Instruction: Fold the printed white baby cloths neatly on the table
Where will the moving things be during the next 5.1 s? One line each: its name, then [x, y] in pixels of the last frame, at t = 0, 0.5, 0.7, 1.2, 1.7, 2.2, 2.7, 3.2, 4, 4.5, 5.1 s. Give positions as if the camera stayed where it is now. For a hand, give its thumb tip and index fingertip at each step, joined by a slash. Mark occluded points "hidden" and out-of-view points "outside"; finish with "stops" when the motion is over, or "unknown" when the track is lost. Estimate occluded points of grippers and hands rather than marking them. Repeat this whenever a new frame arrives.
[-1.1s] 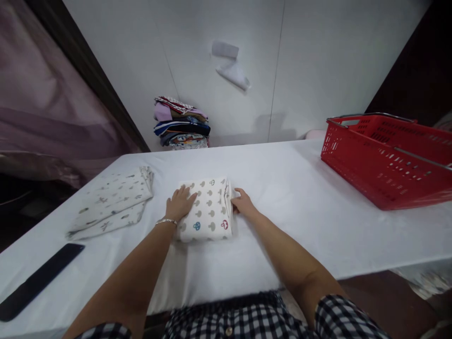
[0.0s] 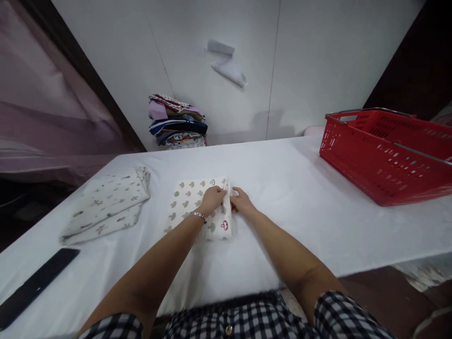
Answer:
left hand: [224, 192]/[223, 197] [224, 197]/[222, 197] [222, 197]/[220, 198] [222, 197]/[221, 197] [223, 198]/[221, 197] [221, 196]/[220, 196] [224, 198]/[223, 197] [223, 197]/[222, 193] [182, 201]/[173, 197] unknown
right hand: [227, 197]/[232, 188] [228, 198]/[232, 188] [228, 198]/[231, 189] [227, 200]/[230, 192] [226, 199]/[229, 198] [226, 199]/[229, 197] [227, 200]/[229, 196] [227, 199]/[230, 197] [225, 197]/[229, 198] [229, 196]/[230, 197] [217, 191]/[222, 185]

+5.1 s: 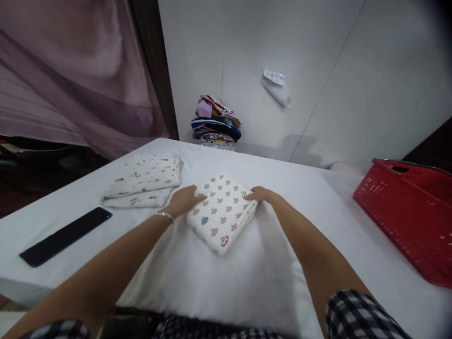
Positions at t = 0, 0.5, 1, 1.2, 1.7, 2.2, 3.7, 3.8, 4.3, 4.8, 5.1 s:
white cloth with grey Mickey-head print: [221, 210] [225, 199] stops
left hand: [206, 195]/[197, 192] [216, 189]/[214, 182] [214, 223]/[218, 213] [217, 224]/[221, 213] [218, 221]/[221, 216] [223, 219]/[226, 214] [205, 206]/[206, 203] [203, 203]/[205, 201] [204, 202]/[203, 194] stops
right hand: [245, 199]/[249, 194] [248, 204]/[254, 208] [250, 202]/[255, 199] [245, 215]/[242, 205] [244, 217]/[239, 210] [243, 213]/[239, 209] [238, 221]/[236, 218] [238, 221]/[235, 218] [236, 225]/[236, 226] [221, 224]/[218, 223] [212, 228]/[209, 229]

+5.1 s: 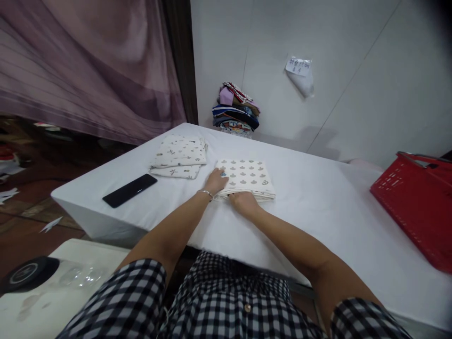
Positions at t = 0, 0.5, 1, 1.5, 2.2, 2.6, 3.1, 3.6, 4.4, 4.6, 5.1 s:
left hand: [227, 178]/[224, 172] [228, 178]/[224, 171] [230, 178]/[225, 170] [240, 182]/[236, 176] [252, 194]/[253, 191] [253, 196]/[255, 191] [254, 199]/[258, 190] [252, 201]/[258, 191] [239, 200]/[243, 191] [238, 201]/[241, 191] [233, 201]/[234, 189]
right hand: [234, 198]/[232, 199] [229, 197]/[227, 196] [228, 199]/[227, 200] [242, 199]/[240, 197] [277, 198]/[273, 198] [272, 189]/[275, 200] [271, 185]/[276, 190] unknown

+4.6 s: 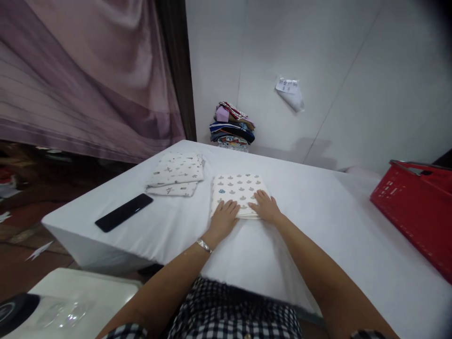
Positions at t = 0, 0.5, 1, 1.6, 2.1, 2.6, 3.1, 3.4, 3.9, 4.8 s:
left hand: [237, 218]/[239, 207] [232, 218]/[232, 205] [221, 189]/[214, 186] [220, 180]/[215, 177] [229, 186]/[223, 178] [222, 190]/[221, 186] [218, 207]/[220, 203] [219, 207]/[222, 204] [221, 208]/[224, 206] [229, 211]/[230, 204]
right hand: [250, 203]/[254, 194] [249, 192]/[253, 185] [250, 193]/[253, 186] [250, 192]/[251, 186] [249, 183]/[252, 176] [258, 187]/[257, 183] [258, 207]/[253, 204] [259, 208]/[254, 207] [258, 211]/[254, 208] [257, 213]/[255, 209]

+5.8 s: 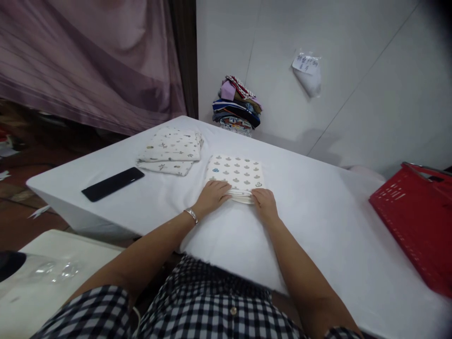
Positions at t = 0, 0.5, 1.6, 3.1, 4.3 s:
left hand: [231, 194]/[232, 189] [234, 193]/[236, 189] [228, 195]/[237, 191] [233, 197]/[238, 191] [208, 197]/[208, 185]
right hand: [253, 195]/[250, 193] [253, 198]/[251, 192] [264, 202]/[253, 195] [265, 195]/[265, 199] [265, 195]/[267, 198]

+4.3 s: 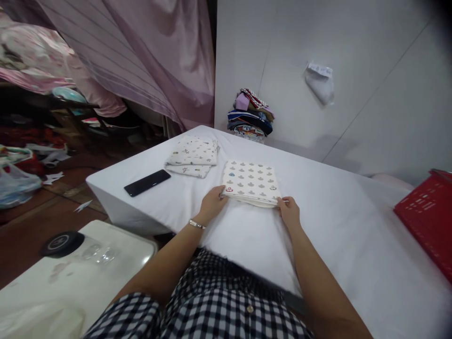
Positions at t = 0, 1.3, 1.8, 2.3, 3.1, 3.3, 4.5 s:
white cloth with grey Mickey-head print: [249, 183] [250, 183] [249, 182] [256, 184] [268, 182] stops
right hand: [279, 198]/[280, 201] [278, 199]/[281, 194] [272, 184]/[280, 181] [278, 186]/[290, 181] [277, 201]/[277, 193] [275, 206]/[273, 197] [248, 199]/[251, 184]

